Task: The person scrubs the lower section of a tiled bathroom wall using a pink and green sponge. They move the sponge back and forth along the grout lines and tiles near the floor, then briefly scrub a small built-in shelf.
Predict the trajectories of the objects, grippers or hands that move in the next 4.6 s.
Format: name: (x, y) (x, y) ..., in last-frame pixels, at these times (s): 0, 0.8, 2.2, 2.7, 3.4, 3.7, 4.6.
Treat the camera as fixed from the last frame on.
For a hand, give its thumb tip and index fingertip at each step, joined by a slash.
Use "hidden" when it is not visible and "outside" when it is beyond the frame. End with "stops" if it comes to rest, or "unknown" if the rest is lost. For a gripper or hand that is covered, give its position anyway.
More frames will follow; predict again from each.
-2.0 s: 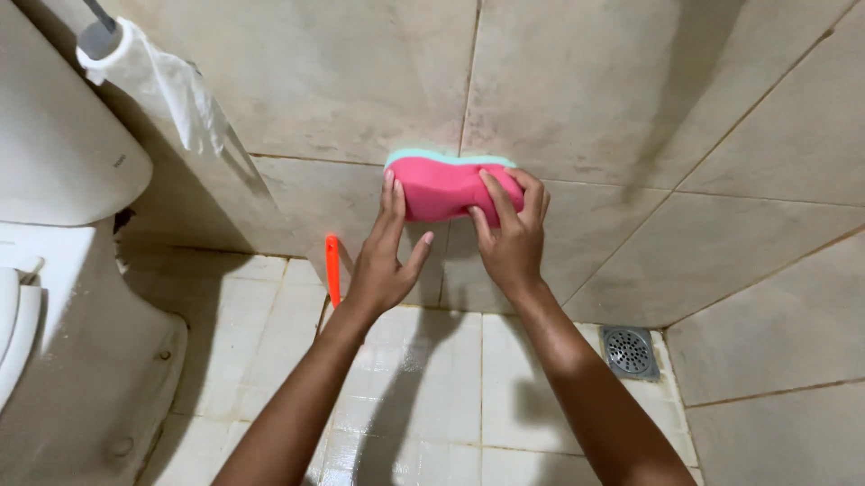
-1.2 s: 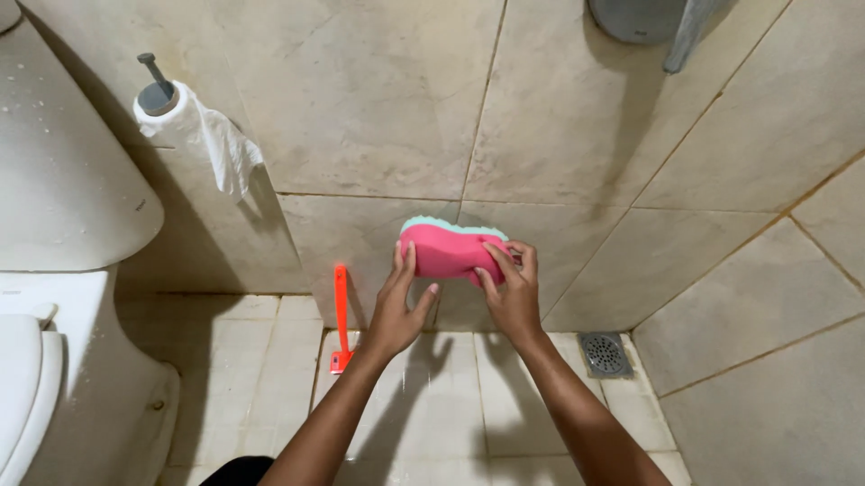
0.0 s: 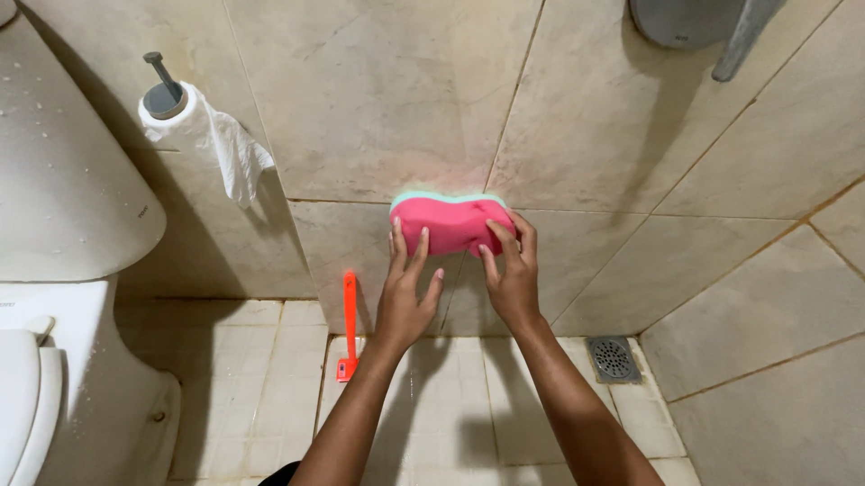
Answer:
pink and green sponge: (451, 223) (446, 227) (448, 243) (449, 259) (450, 265) stops
left hand: (442, 273)/(425, 226) (444, 274)/(425, 232) (438, 291)/(426, 242) (439, 302)/(430, 260) (442, 310)/(431, 265) stops
right hand: (483, 246)/(489, 220) (475, 253)/(475, 223) (471, 265)/(472, 237) (469, 282)/(468, 258) (470, 288)/(475, 253) (471, 287)/(475, 252) (471, 288)/(468, 259)

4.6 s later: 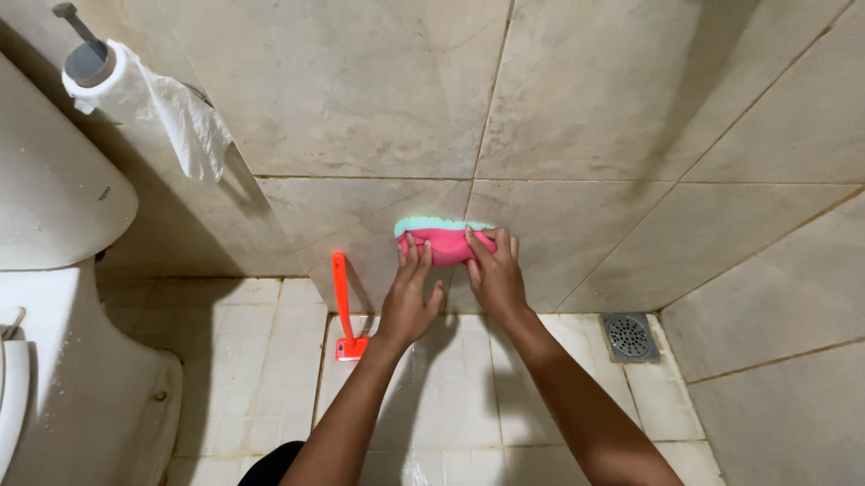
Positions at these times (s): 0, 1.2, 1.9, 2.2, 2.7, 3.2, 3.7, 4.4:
pink and green sponge: (445, 242) (463, 243) (459, 269) (465, 276) (579, 194) (587, 237) (674, 220) (599, 283)
left hand: (440, 286)/(427, 239) (452, 298)/(438, 242) (451, 316)/(440, 269) (457, 323)/(444, 277) (558, 260)/(552, 199) (567, 291)/(571, 241) (645, 293)/(655, 229) (588, 325)/(585, 283)
right hand: (470, 261)/(467, 229) (488, 259)/(487, 235) (483, 282)/(477, 263) (489, 287)/(482, 267) (611, 215)/(622, 180) (614, 255)/(616, 231) (694, 239)/(706, 210) (625, 296)/(623, 279)

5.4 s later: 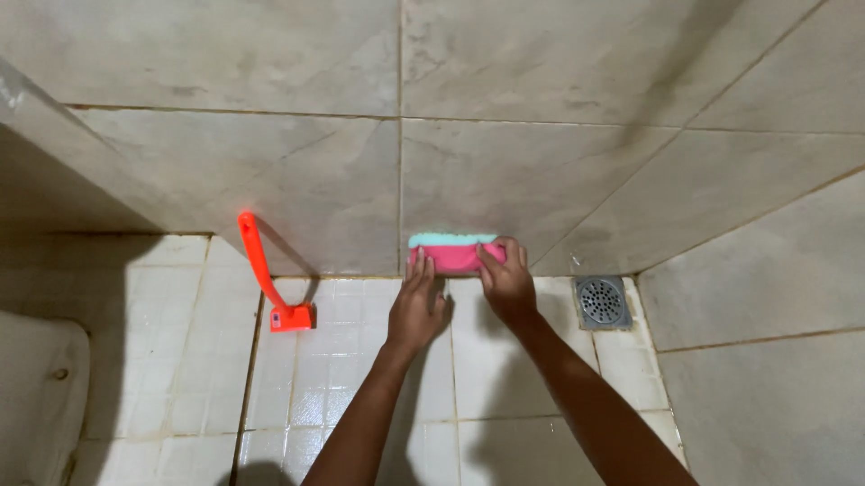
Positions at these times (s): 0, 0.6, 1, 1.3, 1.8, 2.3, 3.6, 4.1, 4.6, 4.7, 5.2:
pink and green sponge: (454, 254) (361, 224) (353, 250) (375, 264) (379, 209) (360, 157) (252, 122) outside (452, 117) (481, 75) (504, 161)
left hand: (438, 296)/(427, 255) (359, 268)/(316, 225) (352, 291)/(326, 246) (380, 308)/(348, 268) (392, 274)/(341, 214) (386, 220)/(336, 152) (253, 195)/(196, 112) (314, 125)/outside (417, 215)/(404, 126) (436, 184)/(424, 81) (473, 244)/(468, 168)
right hand: (479, 269)/(478, 248) (394, 243)/(390, 218) (378, 262)/(372, 247) (397, 271)/(391, 258) (420, 222)/(412, 199) (407, 173)/(391, 137) (307, 175)/(292, 110) (407, 65)/outside (490, 157)/(502, 98) (520, 119)/(546, 44) (537, 195)/(546, 147)

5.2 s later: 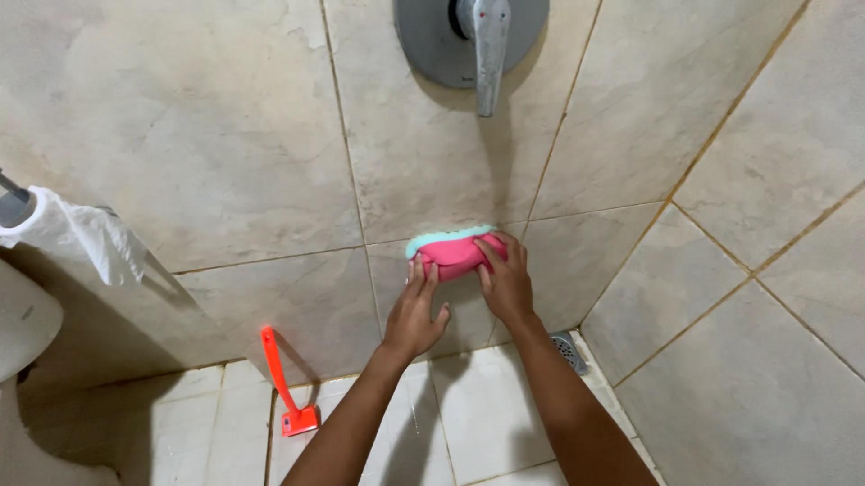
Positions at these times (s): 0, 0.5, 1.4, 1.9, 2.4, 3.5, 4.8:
pink and green sponge: (454, 251) (485, 196) (516, 253) (559, 235) (602, 121) hidden outside
left hand: (447, 307)/(433, 259) (478, 260)/(461, 200) (505, 308)/(495, 252) (550, 283)/(536, 221) (612, 175)/(593, 83) unknown
right hand: (480, 267)/(476, 238) (515, 214)/(516, 180) (536, 273)/(543, 243) (565, 271)/(588, 225) (611, 203)/(656, 114) unknown

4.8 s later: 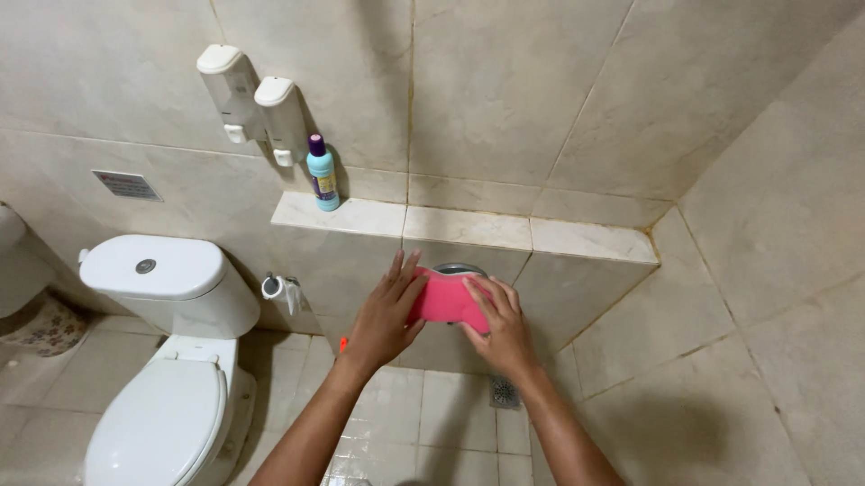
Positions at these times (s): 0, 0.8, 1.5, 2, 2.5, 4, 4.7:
pink and green sponge: (449, 300) (511, 234) (595, 250) (613, 248) (617, 251) (611, 250) (610, 249)
left hand: (422, 320)/(426, 276) (484, 266)/(495, 228) (562, 277)/(568, 247) (582, 283)/(582, 253) (592, 281)/(593, 256) (586, 279)/(586, 256) (584, 275)/(583, 254)
right hand: (461, 326)/(465, 278) (518, 269)/(525, 235) (596, 280)/(604, 251) (595, 282)/(610, 261) (606, 278)/(616, 260) (592, 273)/(609, 253) (594, 269)/(607, 251)

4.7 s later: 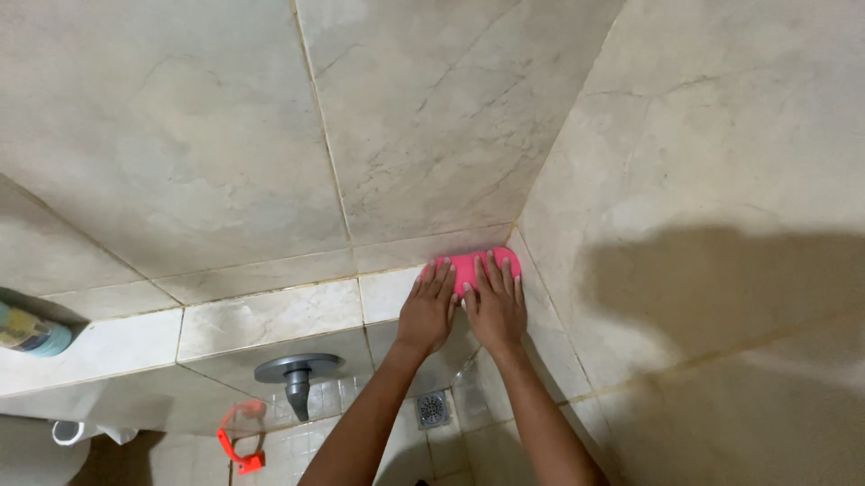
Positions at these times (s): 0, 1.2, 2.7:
pink and green sponge: (469, 271) (413, 327) hidden
left hand: (457, 297)/(451, 268) outside outside
right hand: (467, 288)/(479, 257) outside/(50, 450) outside

